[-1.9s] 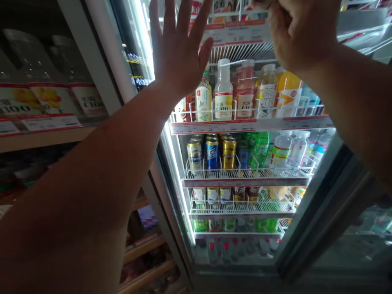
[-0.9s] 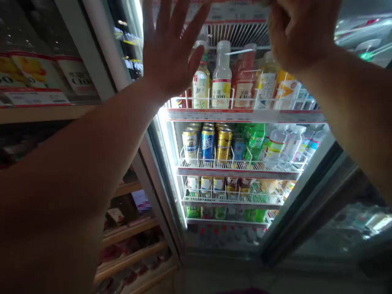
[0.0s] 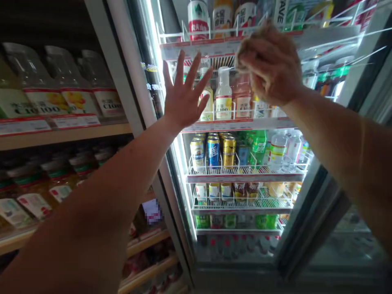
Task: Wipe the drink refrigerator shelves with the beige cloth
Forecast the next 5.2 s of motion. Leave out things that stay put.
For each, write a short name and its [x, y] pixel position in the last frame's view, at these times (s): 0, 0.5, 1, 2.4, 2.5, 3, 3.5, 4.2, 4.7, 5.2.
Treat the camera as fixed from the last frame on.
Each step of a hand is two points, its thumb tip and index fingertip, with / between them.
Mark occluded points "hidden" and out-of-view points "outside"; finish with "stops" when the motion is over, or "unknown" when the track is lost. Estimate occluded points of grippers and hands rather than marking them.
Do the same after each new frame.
beige cloth: [262, 44] [254, 75] [266, 69] [284, 67] [263, 79] [258, 86] [267, 79] [234, 74] [231, 73] [267, 75]
left hand: [209, 98]/[215, 69] [205, 101]/[206, 77] [205, 104]/[206, 78] [203, 104]/[206, 78] [205, 105]/[206, 78] [201, 105]/[207, 79] [205, 107]/[207, 82] [205, 106]/[208, 81] stops
right hand: [248, 74]/[236, 57] [250, 98]/[237, 85] [261, 89]/[250, 76] [275, 88]/[274, 60] [257, 101]/[247, 83] [252, 107]/[240, 96] [262, 94]/[253, 81] [228, 97]/[216, 76] [225, 101]/[207, 87] [260, 103]/[249, 86]

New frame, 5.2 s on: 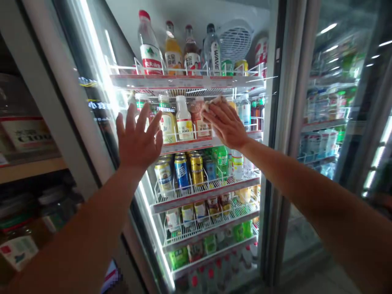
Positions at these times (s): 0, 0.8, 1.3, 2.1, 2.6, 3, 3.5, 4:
beige cloth: [214, 107] [154, 117] [162, 121] [141, 114] [132, 111] [142, 112] [145, 101] [150, 97]
left hand: [162, 133]/[162, 111] [168, 141]/[171, 121] [175, 143]/[177, 120] [150, 137]/[148, 112] [145, 138]/[144, 113] [153, 140]/[155, 117] [158, 129]/[160, 108] [161, 127]/[168, 106]
right hand: [213, 128]/[202, 114] [149, 128]/[156, 101] [224, 112]/[217, 95] stops

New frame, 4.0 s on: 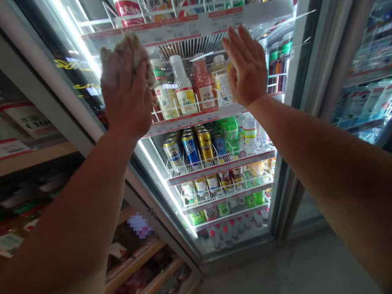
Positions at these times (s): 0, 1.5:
beige cloth: [127, 56] [147, 78]
left hand: [154, 99]/[154, 68] [164, 112]/[172, 92]

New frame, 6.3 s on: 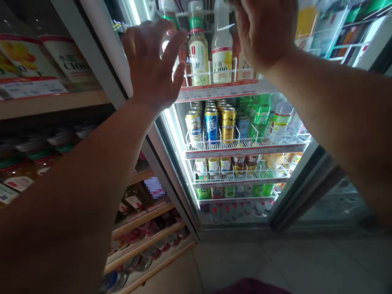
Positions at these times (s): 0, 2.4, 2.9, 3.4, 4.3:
left hand: [186, 66]/[183, 30] outside [220, 0]/outside [218, 2]/outside [210, 31]/outside

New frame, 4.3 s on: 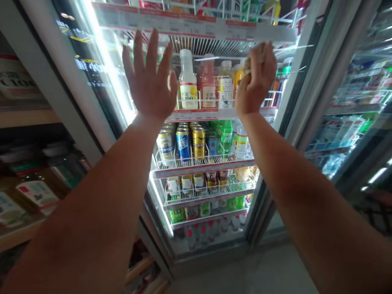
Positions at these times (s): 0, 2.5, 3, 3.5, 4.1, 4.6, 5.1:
beige cloth: [256, 59] hidden hidden [213, 133] [225, 132] [216, 140] [235, 154]

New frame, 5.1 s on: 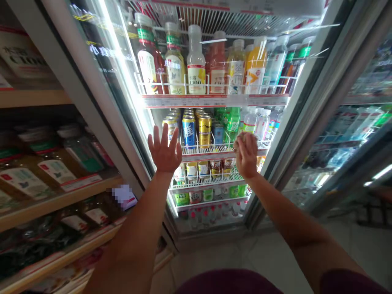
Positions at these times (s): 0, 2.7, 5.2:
beige cloth: [241, 142] [229, 116] outside
left hand: [180, 142]/[177, 128] [188, 159]/[188, 144] unknown
right hand: [239, 149]/[240, 138] [222, 134]/[216, 121] outside

